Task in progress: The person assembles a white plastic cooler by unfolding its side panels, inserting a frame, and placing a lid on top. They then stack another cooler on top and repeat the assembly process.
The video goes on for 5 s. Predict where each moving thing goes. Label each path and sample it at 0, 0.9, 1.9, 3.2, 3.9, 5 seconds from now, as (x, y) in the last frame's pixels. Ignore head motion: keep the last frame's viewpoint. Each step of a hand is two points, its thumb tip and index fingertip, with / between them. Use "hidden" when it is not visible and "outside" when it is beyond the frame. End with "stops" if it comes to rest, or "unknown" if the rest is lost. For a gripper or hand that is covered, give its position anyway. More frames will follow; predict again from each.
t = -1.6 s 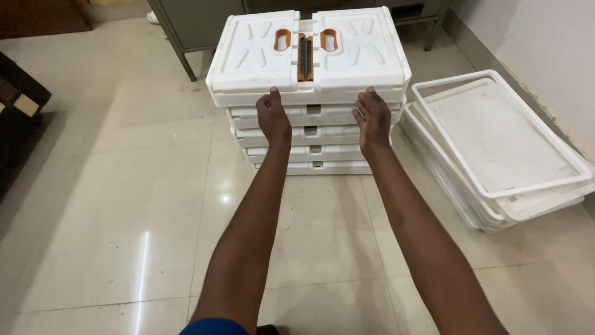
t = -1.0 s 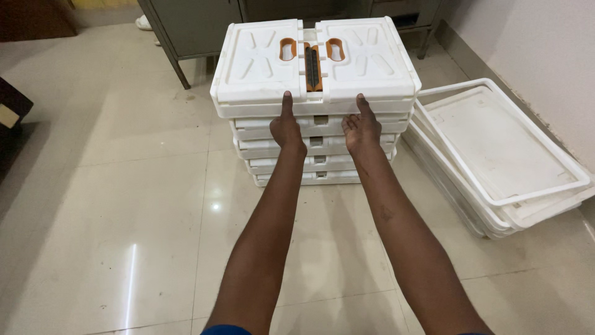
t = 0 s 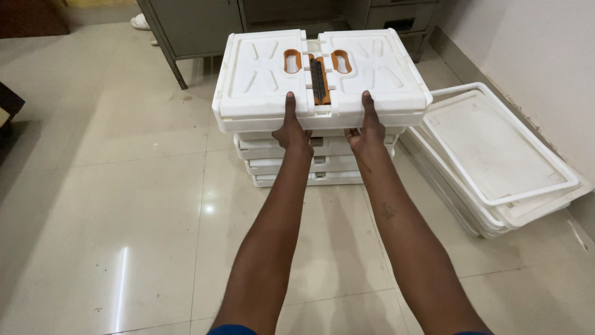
white foldable plastic cooler box with orange handles: (320, 78) (323, 82) (479, 106) outside outside outside
left hand: (293, 95)/(283, 126) (299, 104)/(299, 108) (436, 120)/(430, 121) outside outside outside
right hand: (366, 94)/(365, 106) (361, 102)/(362, 106) (532, 144)/(524, 149) outside outside outside

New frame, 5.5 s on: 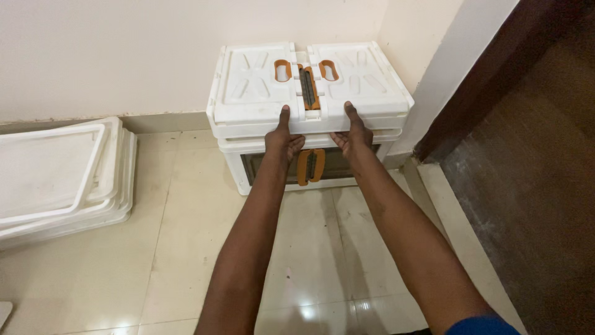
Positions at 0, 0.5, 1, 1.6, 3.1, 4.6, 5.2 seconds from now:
white foldable plastic cooler box with orange handles: (309, 89) (308, 92) (308, 92) (311, 97) (307, 93) (300, 87) (296, 77)
left hand: (287, 106)/(294, 126) (288, 112)/(293, 131) (288, 112)/(295, 137) (287, 109)/(298, 132) (309, 106)/(301, 95) (287, 85)/(281, 75) (203, 44)/(194, 38)
right hand: (347, 104)/(345, 119) (347, 106)/(348, 126) (347, 109)/(346, 133) (339, 114)/(333, 134) (324, 116)/(330, 102) (354, 76)/(355, 66) (417, 54)/(420, 48)

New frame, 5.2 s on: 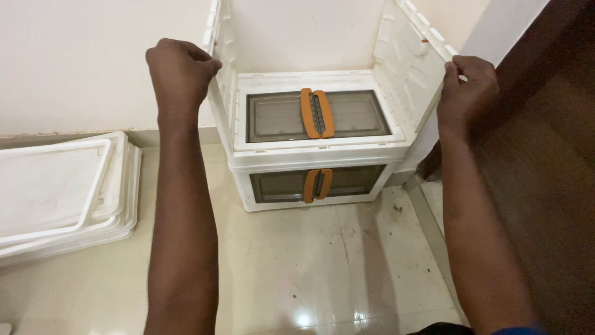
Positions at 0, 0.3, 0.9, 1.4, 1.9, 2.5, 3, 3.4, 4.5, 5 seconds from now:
left hand: (217, 64)/(207, 59) (195, 67)/(195, 62) (199, 67)/(197, 57) (206, 63)/(202, 51) (280, 70)/(280, 69) (311, 122)/(303, 127) (309, 121)/(306, 124) (311, 117)/(307, 120) (290, 82)/(279, 91) (285, 82)/(270, 90)
right hand: (450, 70)/(454, 63) (469, 67)/(475, 58) (467, 68)/(472, 58) (469, 69)/(472, 59) (383, 79)/(385, 67) (330, 117)/(339, 114) (325, 115)/(324, 120) (325, 118)/(325, 116) (369, 83)/(366, 90) (365, 79)/(376, 81)

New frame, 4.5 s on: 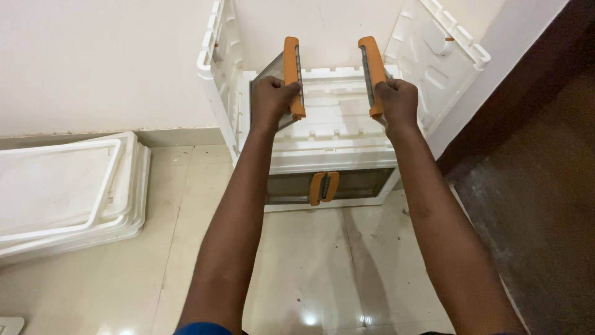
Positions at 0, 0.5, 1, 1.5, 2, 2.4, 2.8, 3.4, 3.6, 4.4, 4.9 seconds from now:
left hand: (299, 84)/(288, 92) (295, 84)/(280, 92) (325, 118)/(320, 119) (334, 134)/(327, 136) (337, 142)/(329, 142) (335, 142)/(326, 141) (332, 101)/(319, 97) (322, 91)/(311, 70) (314, 82)/(316, 64) (320, 72)/(329, 62) (324, 68)/(327, 63)
right hand: (378, 86)/(375, 93) (374, 81)/(384, 84) (356, 107)/(363, 115) (344, 128)/(350, 127) (346, 132)/(351, 132) (342, 132)/(348, 130) (346, 127)/(363, 130) (344, 78)/(356, 50) (348, 82)/(358, 57) (484, 65)/(480, 50) (490, 68)/(483, 54)

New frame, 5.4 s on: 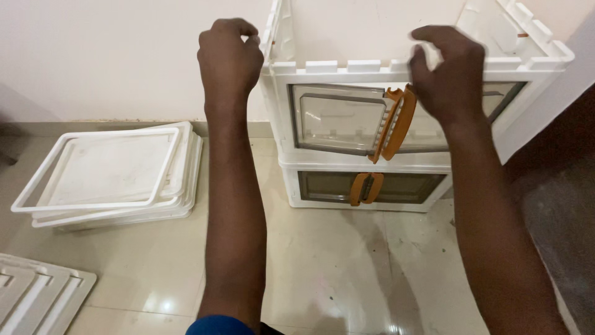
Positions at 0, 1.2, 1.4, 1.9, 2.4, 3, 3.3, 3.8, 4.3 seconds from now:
white foldable plastic cooler box with orange handles: (395, 95) (396, 67) stops
left hand: (255, 38)/(255, 33) outside/(328, 5) outside outside outside outside outside outside outside
right hand: (419, 48)/(414, 36) (403, 18)/outside outside outside outside outside outside outside/(383, 9) outside

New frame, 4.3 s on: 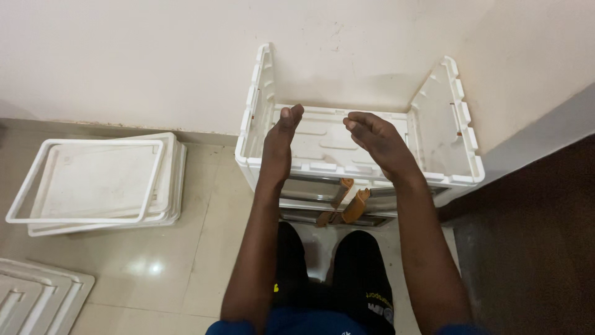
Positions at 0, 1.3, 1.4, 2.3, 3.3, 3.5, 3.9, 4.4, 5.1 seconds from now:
white foldable plastic cooler box with orange handles: (353, 144) (361, 145) (359, 146) (356, 149) (365, 137) (366, 135) (366, 132) (364, 129) (346, 128)
left hand: (284, 110)/(297, 109) (281, 113)/(285, 103) (278, 112)/(283, 102) (274, 116)/(280, 105) (258, 113)/(249, 88) (251, 114)/(249, 89) (254, 113)/(250, 88) (259, 111)/(252, 88) (343, 75)/(337, 65)
right hand: (351, 122)/(346, 118) (322, 177)/(304, 173) (323, 179)/(307, 176) (324, 167)/(314, 166) (337, 70)/(321, 63) (338, 65)/(323, 54) (338, 56)/(324, 46) (330, 56)/(326, 46) (405, 65)/(422, 41)

